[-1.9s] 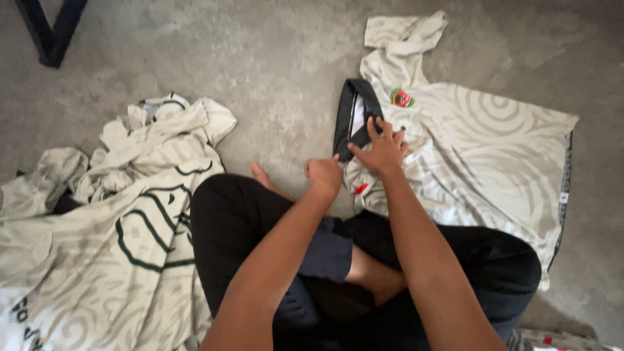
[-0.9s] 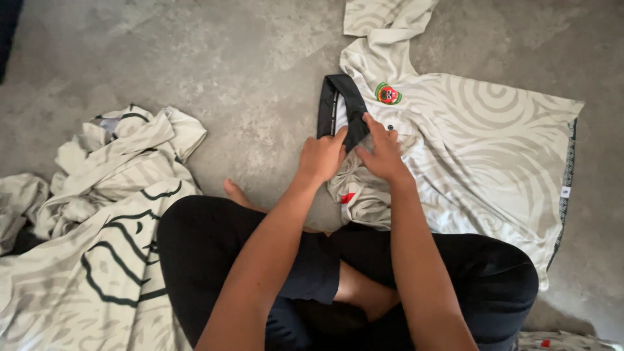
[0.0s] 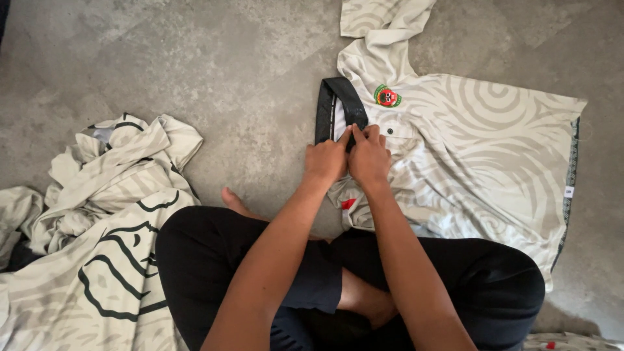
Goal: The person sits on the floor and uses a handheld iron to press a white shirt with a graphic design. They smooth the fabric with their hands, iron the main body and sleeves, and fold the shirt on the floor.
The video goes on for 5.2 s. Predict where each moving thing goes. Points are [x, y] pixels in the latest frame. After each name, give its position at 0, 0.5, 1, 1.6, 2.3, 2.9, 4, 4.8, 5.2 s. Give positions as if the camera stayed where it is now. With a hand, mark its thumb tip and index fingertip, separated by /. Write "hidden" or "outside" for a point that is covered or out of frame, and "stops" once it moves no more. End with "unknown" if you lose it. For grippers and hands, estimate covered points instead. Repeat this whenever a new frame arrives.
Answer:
left hand: [341, 153]/[350, 130] [335, 162]/[337, 144] [323, 174]/[316, 181] [355, 203]/[353, 190] [338, 144]/[337, 121] [336, 140]/[340, 117] [335, 130]/[335, 112] [341, 129]/[336, 109] [342, 132]/[336, 111]
right hand: [355, 148]/[352, 128] [351, 151]/[352, 130] [351, 154]/[353, 133] [383, 155]/[375, 142] [348, 172]/[342, 146] [344, 173]/[341, 143] [330, 164]/[334, 141] [337, 207]/[346, 177] [342, 199]/[342, 180]

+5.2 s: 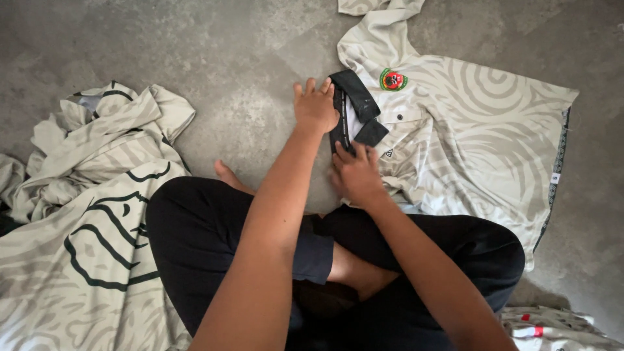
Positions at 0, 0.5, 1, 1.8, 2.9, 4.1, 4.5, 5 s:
left hand: [334, 108]/[329, 86] [334, 111]/[328, 89] [322, 107]/[318, 85] [326, 92]/[325, 81] [318, 90]/[325, 82] [331, 100]/[325, 82] [332, 103]/[325, 81] [321, 115]/[318, 91]
right hand: [332, 175]/[333, 156] [343, 167]/[337, 156] [334, 157]/[331, 140] [326, 142]/[325, 118] [334, 146]/[329, 126] [334, 175]/[335, 165] [334, 176]/[334, 166] [331, 178]/[334, 160]

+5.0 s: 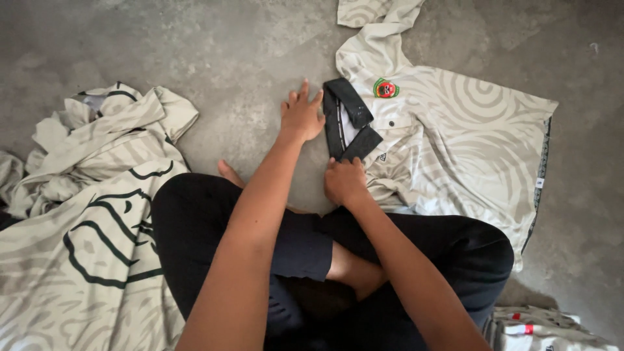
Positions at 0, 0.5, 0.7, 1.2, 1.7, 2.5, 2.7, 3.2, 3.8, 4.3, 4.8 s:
white patterned polo shirt with black collar: [439, 137] [435, 143] [436, 142] [433, 144] [420, 143] [415, 135] [414, 134] [413, 124] [412, 121] [415, 125] [412, 121]
left hand: [323, 116]/[319, 94] [309, 125]/[298, 120] [310, 140]/[293, 132] [320, 156]/[312, 153] [280, 134]/[272, 126] [349, 214]/[319, 197] [344, 186]/[331, 181] [318, 117]/[318, 116] [314, 146]/[307, 132] [317, 139]/[311, 124] [313, 137]/[306, 113]
right hand: [331, 177]/[333, 160] [304, 168]/[301, 161] [341, 155]/[333, 144] [467, 186]/[465, 185] [460, 184]/[457, 184] [457, 192]/[481, 198] [450, 215]/[467, 216] [446, 205]/[453, 184] [490, 157]/[503, 156] [446, 192]/[473, 205] [458, 174]/[466, 179]

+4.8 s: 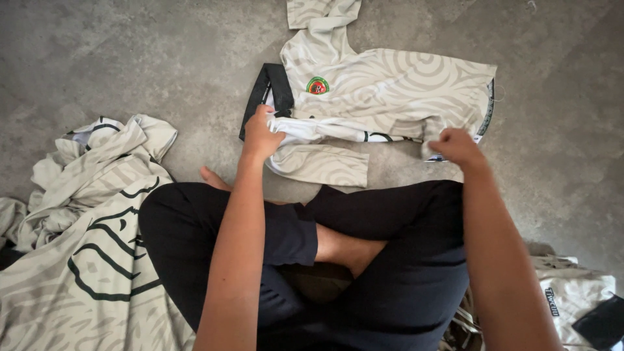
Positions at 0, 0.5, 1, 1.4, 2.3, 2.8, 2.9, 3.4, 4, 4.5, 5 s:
white patterned polo shirt with black collar: [371, 103] [371, 104] [372, 105] [372, 109] [369, 112] [370, 111] [369, 111] [369, 112] [367, 129] [366, 122] [365, 142]
left hand: [281, 133]/[271, 113] [273, 130]/[274, 113] [291, 142]/[282, 145] [258, 126]/[255, 112] [264, 139]/[259, 142] [260, 113]/[257, 108] [271, 127]/[256, 118] [276, 135]/[267, 116] [269, 174]/[259, 153] [272, 115]/[268, 105] [286, 187]/[266, 153]
right hand: [428, 145]/[437, 148] [509, 131]/[508, 137] [499, 115]/[494, 145] [446, 148]/[450, 145] [459, 139]/[470, 138] [455, 137]/[465, 137] [456, 139]/[466, 137] [471, 134]/[469, 136] [435, 159]/[452, 155] [469, 134]/[476, 130] [428, 169]/[449, 161]

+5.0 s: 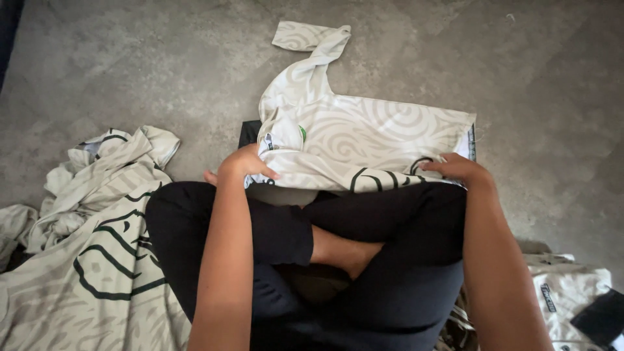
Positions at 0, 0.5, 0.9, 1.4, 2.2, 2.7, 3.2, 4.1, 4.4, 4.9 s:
white patterned polo shirt with black collar: [353, 141] [354, 146] [360, 156] [359, 147] [354, 132] [355, 116] [353, 119] [353, 128] stops
left hand: [279, 184]/[261, 155] [286, 155]/[280, 129] [314, 151]/[290, 134] [298, 145]/[271, 141] [298, 88]/[297, 84] [288, 73]/[277, 70] [285, 142]/[261, 136] [281, 133]/[268, 143] [281, 118]/[264, 114] [285, 91]/[276, 90]
right hand: [414, 166]/[436, 159] [439, 150]/[448, 139] [451, 158]/[452, 151] [424, 153]/[438, 144] [427, 115]/[423, 115] [455, 94]/[467, 91] [453, 135]/[470, 140] [450, 154]/[463, 166] [454, 135]/[465, 128] [438, 108]/[437, 94]

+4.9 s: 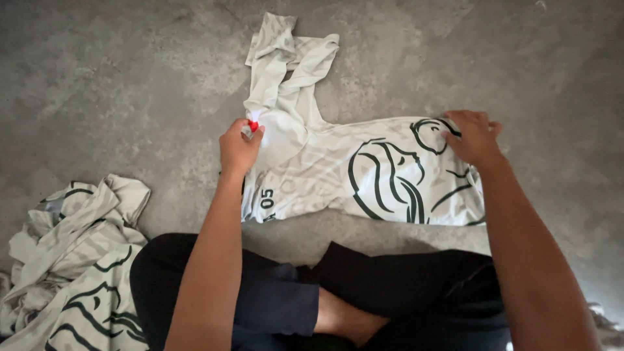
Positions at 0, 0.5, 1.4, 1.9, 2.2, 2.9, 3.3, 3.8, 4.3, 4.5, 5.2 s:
white patterned polo shirt with black collar: [346, 164] [357, 128] [357, 132] [352, 133] [350, 134] [351, 128] [351, 127] [347, 126] [350, 130] [353, 125] [352, 156]
left hand: [263, 129]/[252, 127] [248, 55]/[248, 62] [227, 184]/[225, 154] [224, 133]/[221, 127] [240, 149]/[208, 120] [260, 151]/[255, 142] [249, 129]/[245, 129] [235, 117]/[240, 141] [267, 156]/[260, 144] [263, 137]/[262, 128] [264, 165]/[254, 165]
right hand: [448, 134]/[447, 116] [487, 87]/[494, 94] [501, 207]/[503, 209] [483, 165]/[483, 163] [472, 181]/[489, 161] [436, 178]/[451, 147] [439, 162]/[441, 161] [471, 144]/[472, 147] [469, 144]/[468, 150] [483, 143]/[482, 147] [437, 204]/[474, 197]

